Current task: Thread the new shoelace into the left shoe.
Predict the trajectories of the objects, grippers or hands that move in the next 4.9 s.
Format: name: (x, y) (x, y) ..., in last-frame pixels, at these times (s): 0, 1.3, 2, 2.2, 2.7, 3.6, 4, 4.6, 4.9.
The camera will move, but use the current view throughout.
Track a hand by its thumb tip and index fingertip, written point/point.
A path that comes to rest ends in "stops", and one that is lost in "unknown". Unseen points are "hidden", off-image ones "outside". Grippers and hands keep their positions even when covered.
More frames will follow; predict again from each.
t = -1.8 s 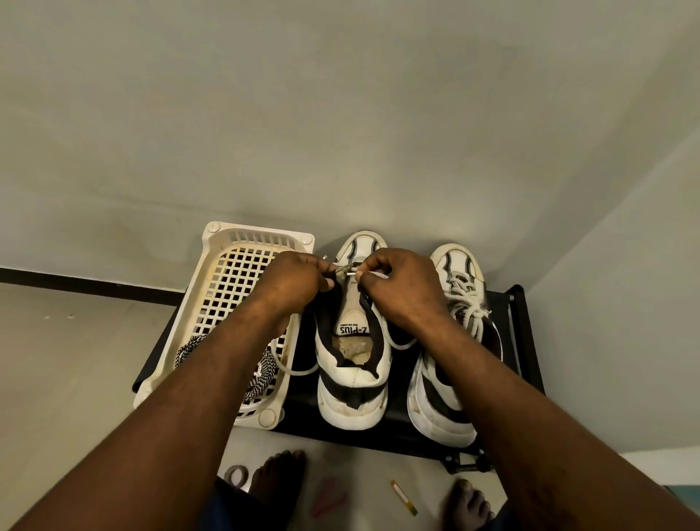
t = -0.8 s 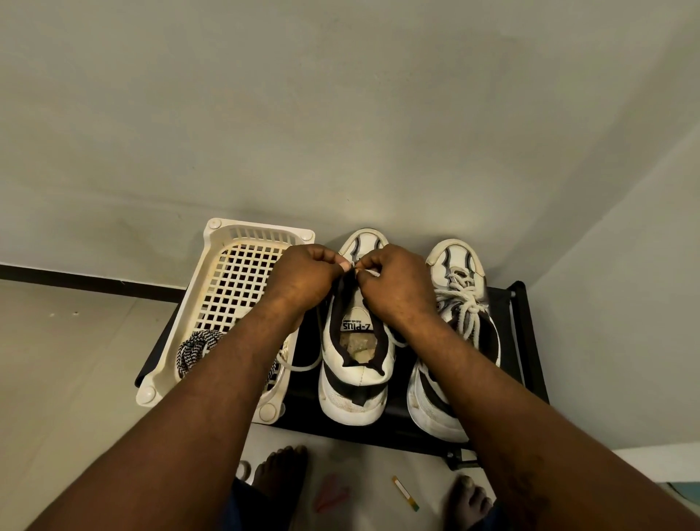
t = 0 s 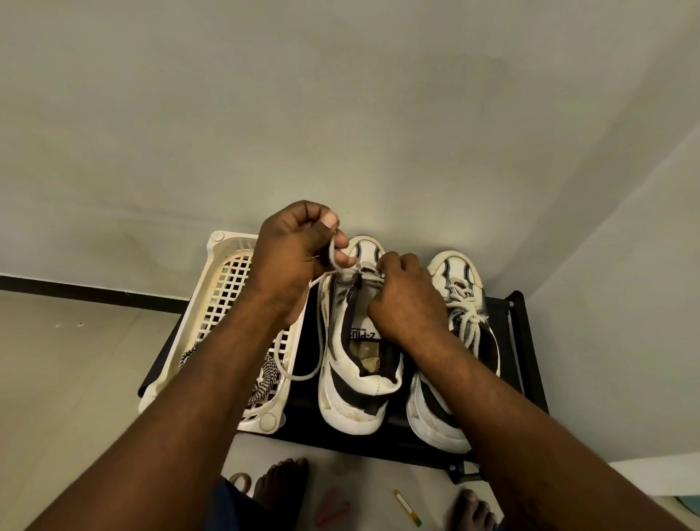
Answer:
white shoelace: (331, 273) (343, 276) (344, 277) (343, 278) (339, 277) (332, 278) (337, 282) (352, 277) (365, 268)
left hand: (334, 223)/(338, 232) (335, 281)/(328, 286) (331, 276)/(321, 277) (336, 278)/(331, 283) (320, 285)/(316, 288) (333, 235)/(337, 248) (367, 234)/(374, 233) (301, 263)/(292, 249) (368, 242)/(378, 257)
right hand: (377, 295)/(382, 263) (380, 284)/(393, 268) (380, 283)/(393, 272) (380, 283)/(390, 274) (381, 284)/(389, 278) (374, 258)/(387, 257) (345, 261)/(368, 257) (404, 239)/(396, 236) (380, 250)/(382, 251)

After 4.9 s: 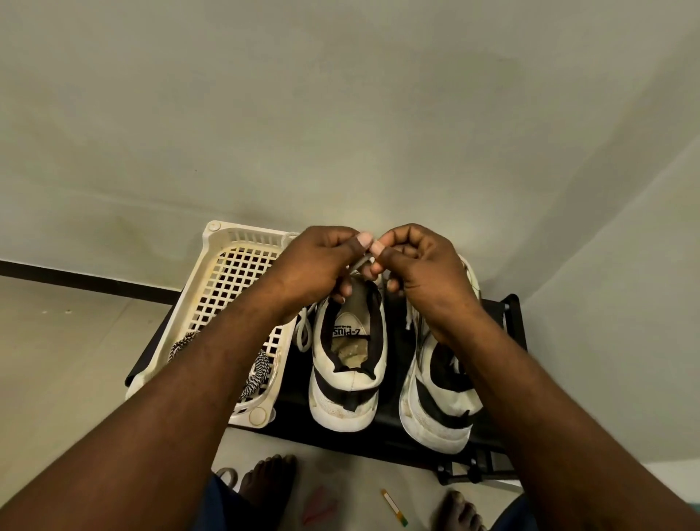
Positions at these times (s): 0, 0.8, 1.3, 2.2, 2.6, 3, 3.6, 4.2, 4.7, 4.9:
white shoelace: (362, 263) (363, 264) (367, 274) (374, 279) (374, 279) (374, 278) (374, 278) (370, 272) (377, 269) (377, 277)
left hand: (366, 237)/(376, 253) (355, 260)/(355, 260) (359, 269)/(361, 273) (370, 275)/(368, 283) (365, 270)/(364, 276) (365, 275)/(363, 280) (367, 271)/(363, 275) (362, 272)/(367, 279) (351, 287)/(348, 259) (350, 280)/(330, 270)
right hand: (378, 245)/(379, 246) (375, 248)/(382, 248) (405, 285)/(385, 286) (399, 285)/(376, 282) (396, 285)/(376, 281) (389, 275)/(375, 277) (385, 280)/(375, 279) (379, 270)/(376, 276) (427, 220)/(415, 230) (399, 260)/(396, 263)

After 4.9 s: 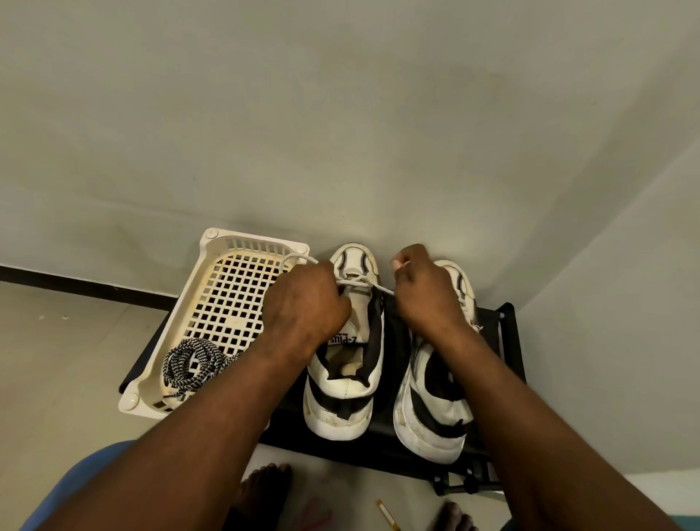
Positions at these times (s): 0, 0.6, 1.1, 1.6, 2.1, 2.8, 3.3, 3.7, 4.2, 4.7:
white shoelace: (372, 285) (392, 280) (369, 283) (379, 284) (381, 285) (383, 292) (379, 295) (378, 293) (392, 272) (387, 285)
left hand: (345, 288)/(325, 277) (348, 286)/(344, 283) (348, 288)/(347, 280) (351, 285)/(349, 278) (352, 280)/(352, 279) (345, 287)/(341, 288) (344, 292)/(334, 289) (344, 244)/(344, 247) (354, 253)/(360, 254) (380, 289)/(381, 288)
right hand: (393, 268)/(391, 271) (440, 222)/(434, 226) (388, 283)/(385, 290) (398, 298)/(401, 290) (388, 278)/(396, 300) (399, 253)/(406, 253) (397, 243)/(381, 247) (391, 255)/(384, 238) (425, 231)/(429, 234) (397, 242)/(401, 244)

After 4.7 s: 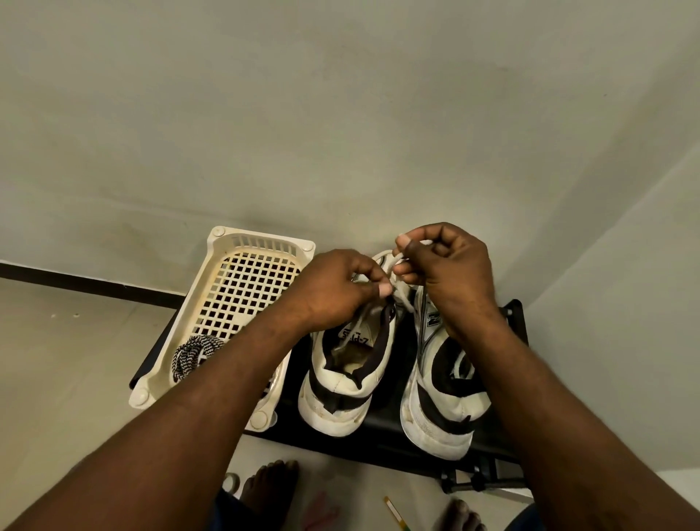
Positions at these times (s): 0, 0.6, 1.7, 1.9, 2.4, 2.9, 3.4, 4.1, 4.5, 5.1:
white shoelace: (396, 281) (400, 274) (376, 272) (383, 279) (356, 280) (356, 286) (356, 282) (353, 284) (351, 283) (328, 285)
left hand: (389, 286)/(390, 285) (382, 269)/(380, 282) (377, 249)/(361, 263) (371, 285)/(365, 284) (336, 288)/(340, 287) (343, 288)/(345, 287) (335, 281)/(344, 278) (343, 288)/(350, 284) (347, 276)/(347, 282) (299, 251)/(310, 258)
right hand: (405, 238)/(409, 240) (444, 226)/(449, 235) (377, 273)/(373, 265) (398, 272)/(393, 276) (361, 283)/(361, 280) (360, 286)/(358, 287) (360, 286)/(361, 275) (358, 289)/(368, 284) (353, 291)/(364, 274) (356, 290)/(361, 266)

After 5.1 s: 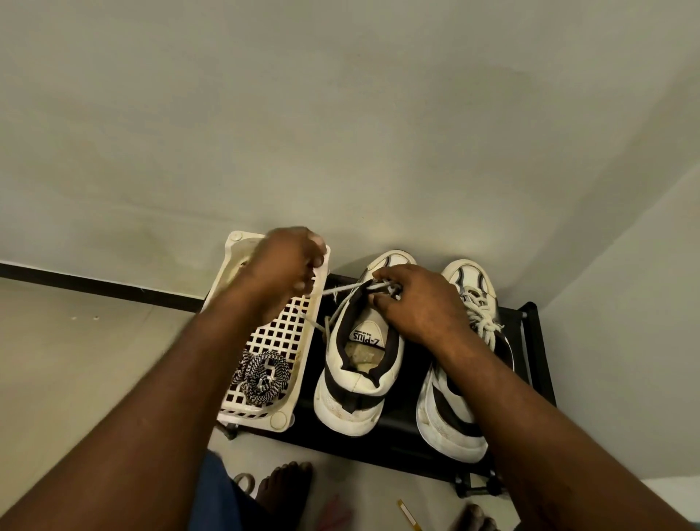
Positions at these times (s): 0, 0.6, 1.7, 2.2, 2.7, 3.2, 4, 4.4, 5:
white and black sneaker: (363, 344) (362, 343) (362, 343) (371, 338) stops
white shoelace: (345, 288) (340, 287) (378, 286) (351, 290) (355, 288) (364, 267) (389, 275) (385, 281) (395, 285)
left hand: (316, 255)/(327, 262) (327, 226)/(320, 248) (359, 282)/(354, 288) (351, 261)/(355, 261) (381, 249)/(386, 232) (304, 278)/(320, 274) (384, 271)/(379, 275) (381, 268)/(378, 268) (391, 280)/(399, 278)
right hand: (371, 293)/(375, 269) (372, 295)/(374, 270) (385, 309)/(397, 281) (398, 301)/(394, 279) (352, 272)/(374, 252) (435, 233)/(416, 229) (402, 268)/(412, 267) (389, 302)/(393, 291) (423, 304)/(412, 297)

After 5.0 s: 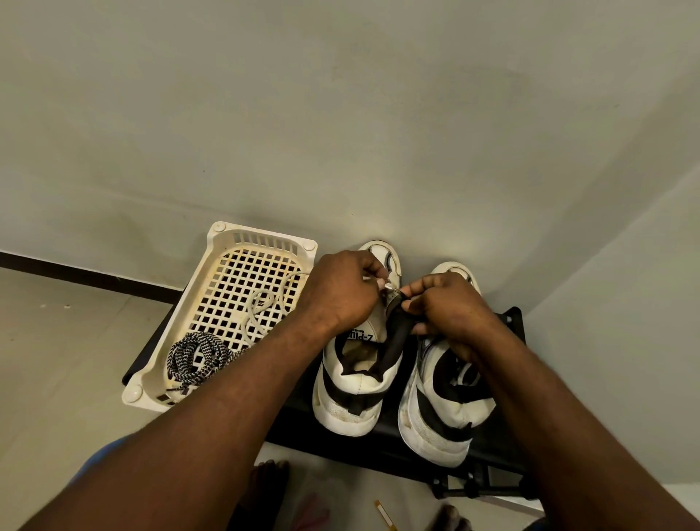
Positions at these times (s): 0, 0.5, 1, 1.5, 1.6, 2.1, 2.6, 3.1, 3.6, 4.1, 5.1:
white shoelace: (383, 285) (272, 304) (271, 308) (273, 307) (273, 306) (273, 307) (384, 282) (384, 283) (397, 289) (403, 276) (408, 301)
left hand: (379, 280)/(387, 278) (385, 282)/(385, 280) (381, 288)/(374, 282) (380, 288)/(372, 284) (380, 289)/(369, 285) (383, 277)/(375, 289) (380, 294)/(385, 294) (373, 284)/(350, 273) (368, 287)/(345, 281) (364, 289)/(345, 287) (407, 278)/(414, 278)
right hand: (410, 305)/(400, 298) (405, 303)/(398, 297) (406, 304)/(397, 296) (405, 304)/(395, 296) (403, 304)/(394, 297) (410, 297)/(397, 292) (404, 290)/(397, 287) (415, 283)/(404, 287) (431, 241)/(429, 259) (430, 247)/(422, 257) (412, 250)/(412, 250)

